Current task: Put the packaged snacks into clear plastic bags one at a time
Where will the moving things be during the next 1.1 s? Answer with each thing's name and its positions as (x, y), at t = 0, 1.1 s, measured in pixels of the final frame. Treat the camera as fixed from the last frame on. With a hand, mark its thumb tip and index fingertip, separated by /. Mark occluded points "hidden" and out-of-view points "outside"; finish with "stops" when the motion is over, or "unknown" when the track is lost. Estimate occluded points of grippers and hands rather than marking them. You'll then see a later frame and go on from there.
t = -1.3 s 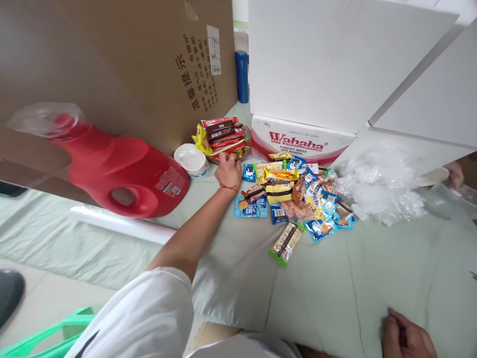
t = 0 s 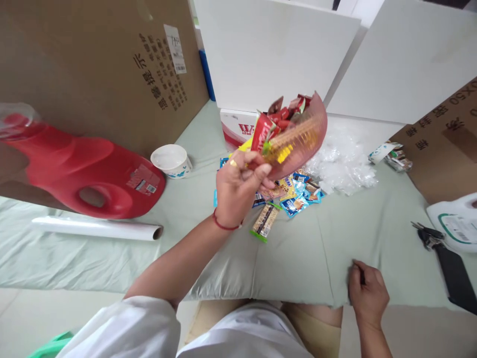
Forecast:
pink translucent plastic bowl: (297, 144) (296, 162)
bunch of red and yellow packaged snacks: (279, 129) (272, 155)

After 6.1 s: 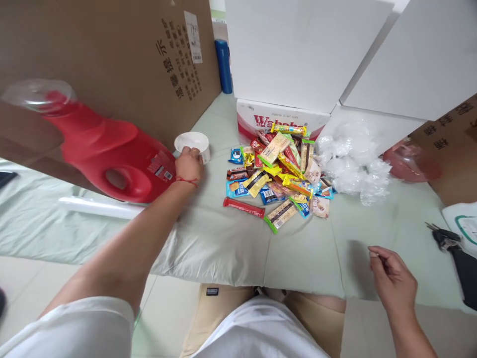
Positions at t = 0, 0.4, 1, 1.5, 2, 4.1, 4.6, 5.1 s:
white paper cup: (192, 147) (260, 193) (294, 238) (289, 234) (289, 249) (430, 203) (414, 163) (414, 163)
clear plastic bag: hidden hidden (293, 231) (361, 235) (361, 235) (361, 235) (361, 235) (383, 213)
crumpled wad of clear plastic bags: hidden (265, 192) hidden hidden (368, 135) (350, 136) stops
left hand: (202, 151)/(199, 154) (249, 214)/(256, 213) (283, 252)/(295, 251) (286, 238)/(280, 227) (281, 235)/(280, 239) unknown
right hand: (374, 255)/(368, 248) (365, 254)/(362, 243) (296, 251)/(296, 229) (289, 239)/(287, 236) (355, 146)/(371, 123) (447, 213)/(454, 218) (399, 203)/(397, 202) (393, 218)/(394, 222)

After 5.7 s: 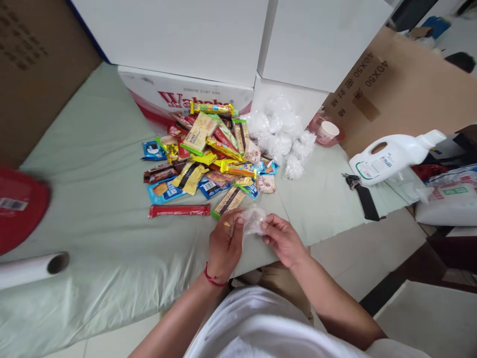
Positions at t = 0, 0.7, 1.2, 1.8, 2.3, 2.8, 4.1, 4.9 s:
clear plastic bag: (253, 220) (247, 230) (241, 223) (247, 235) (245, 239) (248, 240) (236, 252) (243, 242)
left hand: (241, 218)/(246, 215) (238, 213)/(244, 215) (207, 214)/(210, 223) (232, 251)/(232, 251) (290, 234)/(270, 205) (235, 218)/(232, 223) unknown
right hand: (260, 225)/(264, 228) (267, 195)/(259, 202) (271, 205)/(276, 208) (288, 195)/(291, 197) (287, 199)/(290, 201) (269, 222)/(270, 212) (267, 223)/(271, 217) (284, 216)/(282, 214)

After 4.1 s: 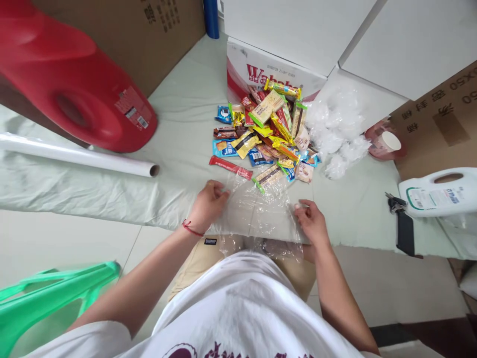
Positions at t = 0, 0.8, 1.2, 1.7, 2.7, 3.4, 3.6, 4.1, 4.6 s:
clear plastic bag: (261, 217) (270, 211) (269, 209) (263, 212) (277, 214) (263, 209) (268, 207) (260, 211) (269, 208)
green-edged cracker packet with brown stripe: (268, 178) (268, 178) (268, 178) (268, 178) (263, 180) (283, 192) (297, 188) (262, 190) (260, 193)
right hand: (295, 204)/(298, 202) (313, 204)/(310, 202) (300, 195)/(302, 184) (300, 224)/(299, 223) (279, 179)/(262, 170) (291, 203)/(288, 183) (299, 199)/(299, 182) (271, 203)/(267, 182) (297, 123)/(307, 121)

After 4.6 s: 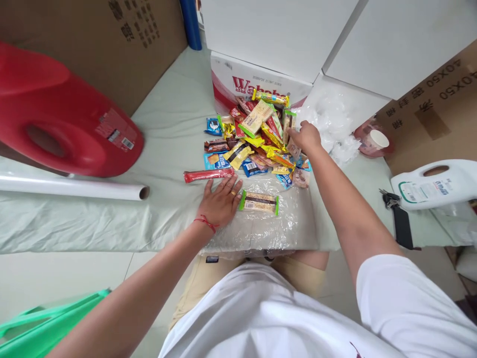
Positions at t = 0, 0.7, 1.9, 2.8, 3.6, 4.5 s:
clear plastic bag: (268, 219) (255, 223) (256, 225) (255, 227) (254, 230) (251, 230)
green-edged cracker packet with brown stripe: (289, 126) (256, 192) (263, 195) (259, 201) (262, 200) (253, 207)
right hand: (289, 130)/(299, 127) (263, 203)/(261, 185) (262, 206)/(268, 193) (265, 213)/(265, 194) (261, 214)/(267, 198) (256, 219)/(252, 201)

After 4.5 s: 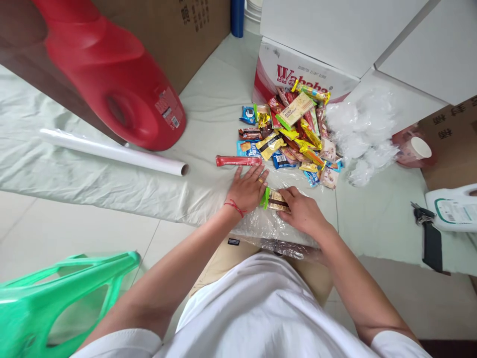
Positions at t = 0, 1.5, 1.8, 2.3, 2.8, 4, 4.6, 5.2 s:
clear plastic bag: (274, 221) (275, 216) (276, 210) (277, 195) (278, 194) (280, 193) (281, 196) (272, 197)
left hand: (266, 183)/(269, 171) (257, 177)/(264, 170) (249, 185)/(258, 185) (232, 181)/(243, 172) (250, 197)/(255, 196) (278, 199)/(285, 193) (275, 195)/(283, 191) (252, 179)/(255, 163)
right hand: (280, 211)/(278, 193) (293, 215)/(294, 198) (290, 252)/(289, 237) (305, 199)/(300, 200) (304, 191)/(300, 194) (287, 178)/(287, 173) (292, 183)/(290, 184) (277, 214)/(272, 213)

